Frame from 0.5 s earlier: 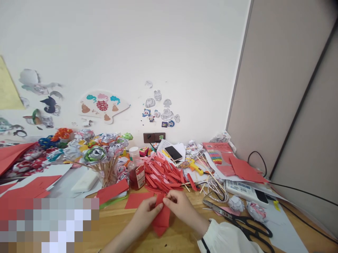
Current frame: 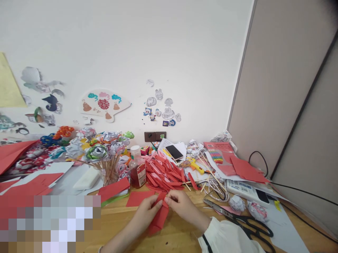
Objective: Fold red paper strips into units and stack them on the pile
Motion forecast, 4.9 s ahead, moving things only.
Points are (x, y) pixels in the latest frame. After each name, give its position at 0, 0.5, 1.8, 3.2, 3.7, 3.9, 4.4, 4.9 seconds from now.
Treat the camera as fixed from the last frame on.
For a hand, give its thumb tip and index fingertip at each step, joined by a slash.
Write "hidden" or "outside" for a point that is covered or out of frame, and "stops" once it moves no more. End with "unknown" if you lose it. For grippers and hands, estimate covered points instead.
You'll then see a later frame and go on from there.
red paper folded into a narrow pointed unit: (160, 214) (160, 214) (164, 216) (164, 222) (169, 226) (168, 226) (166, 226) (165, 225)
left hand: (166, 201)/(167, 205) (167, 201)/(167, 203) (160, 192)/(168, 205) (164, 202)/(164, 209) (166, 202)/(170, 212) (166, 202)/(169, 212) (163, 199)/(166, 208) (164, 200)/(164, 207)
right hand: (166, 199)/(169, 206) (167, 197)/(170, 205) (167, 203)/(173, 211) (165, 205)/(170, 213) (164, 210)/(170, 210) (164, 209)/(170, 210) (165, 208)/(171, 211) (166, 205)/(171, 210)

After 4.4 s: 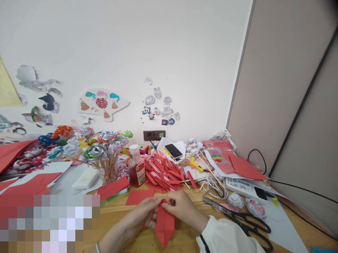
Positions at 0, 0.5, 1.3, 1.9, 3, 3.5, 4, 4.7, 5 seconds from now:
red paper folded into a narrow pointed unit: (165, 223) (164, 223) (163, 220) (165, 223) (167, 223) (165, 231) (165, 226) (159, 197) (162, 196)
left hand: (162, 197)/(165, 206) (163, 198)/(163, 205) (162, 195)/(162, 204) (164, 202)/(163, 206) (167, 207)/(160, 210) (169, 213)/(162, 219) (168, 206)/(159, 212) (157, 188)/(151, 195) (159, 193)/(153, 197)
right hand: (165, 206)/(170, 209) (165, 203)/(170, 208) (166, 201)/(169, 208) (166, 201)/(171, 207) (165, 202)/(169, 209) (162, 208)/(166, 215) (164, 205)/(163, 209) (165, 197)/(165, 200) (169, 191)/(169, 190)

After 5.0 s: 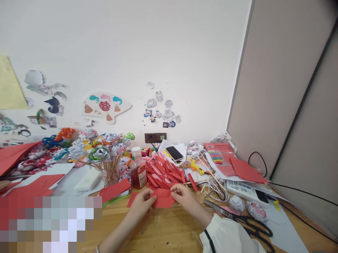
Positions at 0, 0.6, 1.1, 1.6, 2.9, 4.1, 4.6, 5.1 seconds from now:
red paper folded into a narrow pointed unit: (163, 198) (164, 197) (164, 196) (164, 201) (166, 208) (162, 197) (163, 197) (164, 194)
left hand: (160, 195)/(155, 199) (160, 193)/(160, 197) (158, 192)/(160, 190) (162, 195)/(160, 198) (166, 199)/(160, 206) (164, 198)/(161, 196) (163, 193)/(162, 196) (158, 192)/(160, 189)
right hand: (170, 193)/(170, 193) (171, 193)/(169, 195) (173, 190)/(169, 188) (172, 195)/(167, 195) (170, 202)/(173, 209) (169, 201)/(165, 193) (167, 198)/(167, 196) (171, 191)/(168, 187)

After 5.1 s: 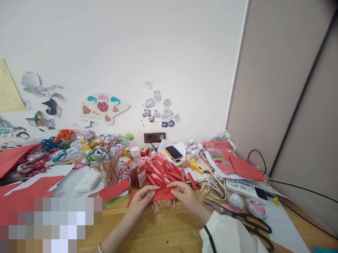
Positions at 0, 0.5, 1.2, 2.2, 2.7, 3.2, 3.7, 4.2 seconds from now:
red paper folded into a narrow pointed unit: (164, 194) (163, 198) stops
left hand: (157, 192)/(160, 189) (160, 191)/(160, 194) (161, 195)/(165, 195) (164, 197)/(163, 197) (164, 198)/(161, 201) (164, 198)/(161, 205) (167, 201)/(164, 201) (163, 200)/(164, 197)
right hand: (171, 191)/(167, 187) (170, 194)/(166, 195) (170, 195)/(166, 192) (167, 201)/(163, 195) (168, 197)/(166, 201) (168, 200)/(168, 205) (170, 196)/(168, 201) (167, 200)/(164, 197)

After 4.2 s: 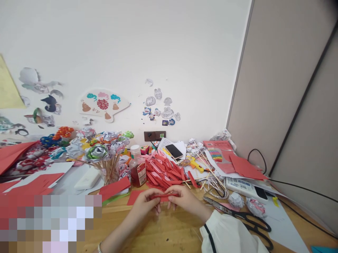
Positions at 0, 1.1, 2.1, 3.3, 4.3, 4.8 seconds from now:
left hand: (163, 198)/(164, 195) (164, 200)/(156, 206) (157, 192)/(150, 201) unknown
right hand: (167, 198)/(164, 195) (167, 199)/(172, 202) (172, 193)/(176, 197) (180, 183)/(177, 178) (163, 202)/(163, 195) (164, 199)/(165, 198)

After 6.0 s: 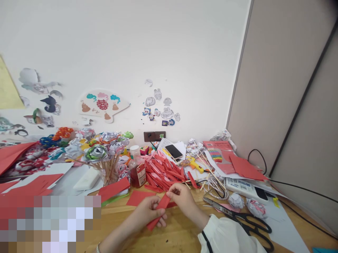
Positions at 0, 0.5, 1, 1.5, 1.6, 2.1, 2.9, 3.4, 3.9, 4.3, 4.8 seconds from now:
red paper folded into a wide strip: (160, 210) (164, 195) (164, 195) (163, 196) (163, 195) (165, 198) (162, 205) (162, 201) (163, 202) (157, 217) (158, 204)
left hand: (169, 208)/(165, 210) (166, 203)/(162, 206) (164, 200)/(160, 206) (163, 196)/(159, 205) (163, 196)/(159, 205) (166, 201)/(163, 207) (168, 206)/(164, 212) (166, 207)/(160, 214) (165, 216)/(157, 219) (162, 197)/(168, 216) (161, 191)/(163, 205)
right hand: (168, 193)/(169, 194) (174, 183)/(176, 186) (171, 186)/(173, 189) (170, 188)/(171, 189) (169, 192)/(168, 191) (163, 198)/(165, 197) (166, 195)/(168, 200) (166, 195)/(169, 200) (170, 192)/(171, 200) (168, 199)/(172, 207) (170, 188)/(168, 199)

